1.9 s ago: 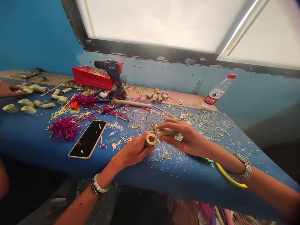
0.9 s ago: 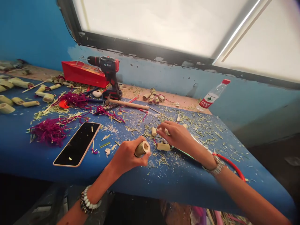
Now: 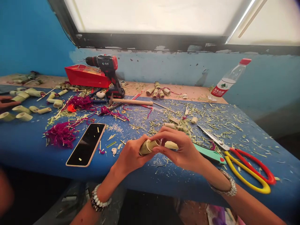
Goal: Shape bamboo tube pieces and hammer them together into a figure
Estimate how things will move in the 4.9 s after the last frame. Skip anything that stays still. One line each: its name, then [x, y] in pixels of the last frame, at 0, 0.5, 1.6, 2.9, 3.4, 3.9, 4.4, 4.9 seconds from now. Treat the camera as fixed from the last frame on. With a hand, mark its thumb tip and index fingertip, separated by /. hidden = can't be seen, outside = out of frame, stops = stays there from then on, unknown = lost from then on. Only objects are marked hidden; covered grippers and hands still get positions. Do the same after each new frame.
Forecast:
wide bamboo tube: [145, 148] [148, 151] [149, 151] [146, 146] [152, 154] [158, 158] [149, 149] [148, 146]
small bamboo connector piece: [153, 145] [157, 150] [157, 148] [154, 141] [154, 149] [154, 159] [152, 153] [154, 146]
left hand: [156, 151]/[151, 147] [159, 152]/[152, 150] [160, 154]/[152, 150] [157, 151]/[151, 146] [158, 157]/[157, 141] [164, 162]/[161, 147] [161, 156]/[154, 142] [159, 153]/[151, 147]
right hand: [154, 149]/[150, 143] [160, 150]/[155, 150] [163, 148]/[162, 151] [144, 127]/[149, 136] [133, 142]/[133, 159] [137, 148]/[131, 165] [131, 128]/[127, 143] [150, 144]/[154, 146]

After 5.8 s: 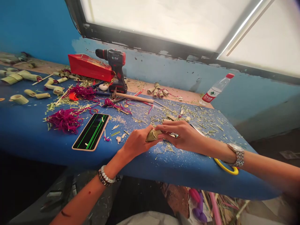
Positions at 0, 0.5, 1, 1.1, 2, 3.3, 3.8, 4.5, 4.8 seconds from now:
wooden-handled hammer: [132, 97] [132, 97] [132, 97] [132, 97] [142, 100] [166, 122] [175, 116] [179, 113] [153, 115]
wide bamboo tube: [151, 136] [152, 138] [151, 140] [151, 138] [145, 128] [142, 130] [144, 129] [143, 130] [147, 130]
small bamboo connector piece: [158, 134] [159, 136] [159, 138] [158, 136] [147, 123] [144, 126] [147, 123] [144, 127] [149, 128]
left hand: [159, 139]/[153, 136] [162, 142]/[154, 138] [159, 143]/[153, 138] [159, 143]/[153, 138] [151, 129]/[148, 126] [149, 131]/[143, 135] [149, 131]/[143, 135] [150, 131]/[144, 136] [156, 134]/[150, 127]
right hand: [159, 137]/[153, 134] [160, 139]/[154, 136] [164, 129]/[158, 127] [167, 118]/[157, 117] [149, 103]/[150, 98] [184, 134]/[187, 138] [188, 131]/[193, 137] [191, 129]/[189, 134] [157, 136]/[159, 130]

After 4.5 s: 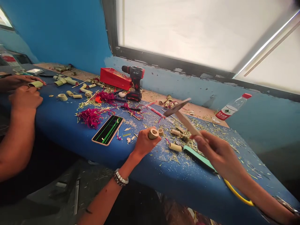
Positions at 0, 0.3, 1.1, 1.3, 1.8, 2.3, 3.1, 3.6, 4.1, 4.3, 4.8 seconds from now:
wooden-handled hammer: [187, 123] [164, 122] [151, 129] [154, 126] [165, 120] [158, 123] [164, 124] [164, 125] [164, 126] [158, 129] [155, 129]
wide bamboo tube: [152, 134] [157, 135] [152, 144] [150, 143] [150, 144] [151, 144] [151, 144] stops
short angled bamboo tube: [161, 132] [159, 134] [156, 139] [157, 138] [162, 137] [160, 138] [163, 139] [163, 141] [163, 141] [159, 143] [157, 143]
left hand: [159, 137]/[153, 139] [164, 140]/[159, 133] [158, 146]/[154, 146] [160, 145]/[154, 144] [160, 143]/[156, 145] [166, 153]/[156, 134] [162, 146]/[156, 144] [164, 149]/[156, 144] [164, 152]/[156, 140] [165, 150]/[157, 140] [165, 150]/[158, 142]
right hand: [197, 138]/[196, 144] [165, 140]/[168, 136] [157, 141]/[157, 137] [160, 138]/[159, 133] [165, 133]/[162, 131] [162, 139]/[163, 136] [165, 135]/[165, 137] [167, 139]/[166, 137] [167, 142]/[167, 137] [163, 145]/[164, 140] [158, 146]/[162, 142]

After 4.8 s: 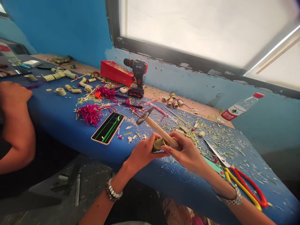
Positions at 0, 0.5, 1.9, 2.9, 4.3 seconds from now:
wooden-handled hammer: [158, 129] [166, 126] [178, 135] [203, 134] [200, 126]
wide bamboo tube: [154, 148] [151, 145] [153, 139] [158, 140] [158, 140]
short angled bamboo tube: [159, 144] [155, 139] [156, 131] [179, 122] [182, 113]
left hand: [168, 152]/[160, 143] [161, 143]/[162, 138] [163, 140]/[156, 127] [188, 127]/[183, 125] [188, 120]/[183, 117]
right hand: [161, 148]/[165, 144] [175, 139]/[171, 140] [196, 149]/[186, 140] [216, 150]/[206, 140] [213, 142]/[204, 132]

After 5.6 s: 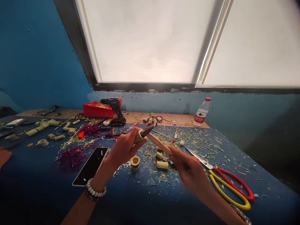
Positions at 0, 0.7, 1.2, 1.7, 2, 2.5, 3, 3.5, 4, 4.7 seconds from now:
wooden-handled hammer: [159, 144] [169, 138] [175, 140] [154, 143] [163, 137] [144, 142] [145, 143] [132, 138] [133, 155] [138, 151]
small bamboo connector piece: hidden hidden hidden hidden [137, 174] [116, 177] [120, 167] [130, 153] [136, 163] [132, 163]
short angled bamboo tube: [140, 136] [147, 146] [153, 159] [146, 163] [155, 155] [145, 154] hidden hidden hidden hidden
left hand: [146, 141]/[143, 138] [152, 149]/[148, 142] [158, 167]/[156, 151] [148, 170]/[146, 154] [138, 183]/[142, 162] [119, 168]/[123, 173] [123, 159]/[120, 152] [130, 147]/[127, 139] [141, 167]/[139, 163] [137, 167]/[137, 161]
right hand: [172, 158]/[164, 148] [160, 152]/[159, 145] [159, 160]/[157, 151] [145, 165]/[148, 160] [158, 159]/[158, 153] [143, 152]/[145, 150] [138, 155]/[138, 155] [126, 161]/[127, 155] [142, 164]/[139, 158] [136, 167]/[139, 161]

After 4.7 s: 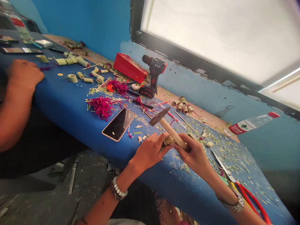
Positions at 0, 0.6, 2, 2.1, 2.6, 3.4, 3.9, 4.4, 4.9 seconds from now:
wooden-handled hammer: [171, 131] [163, 129] [171, 147] [171, 147] [171, 147] [171, 147] [163, 134] [183, 139] [183, 142]
wide bamboo tube: [166, 142] [159, 142] [156, 142] [157, 141] [158, 142] [155, 144] [157, 142] [158, 142] [159, 141]
left hand: [172, 146]/[170, 140] [162, 144]/[162, 143] [161, 146]/[160, 139] [160, 146]/[160, 139] [160, 146]/[161, 139] [162, 148]/[158, 142] [163, 147]/[158, 141] [164, 147]/[157, 142] [163, 147]/[155, 141]
right hand: [171, 146]/[172, 141] [168, 138]/[168, 132] [162, 108]/[150, 119] [167, 116]/[160, 124] [160, 144]/[160, 145] [163, 146]/[159, 134] [171, 143]/[172, 145] [184, 152]/[186, 148] [197, 168]/[195, 167]

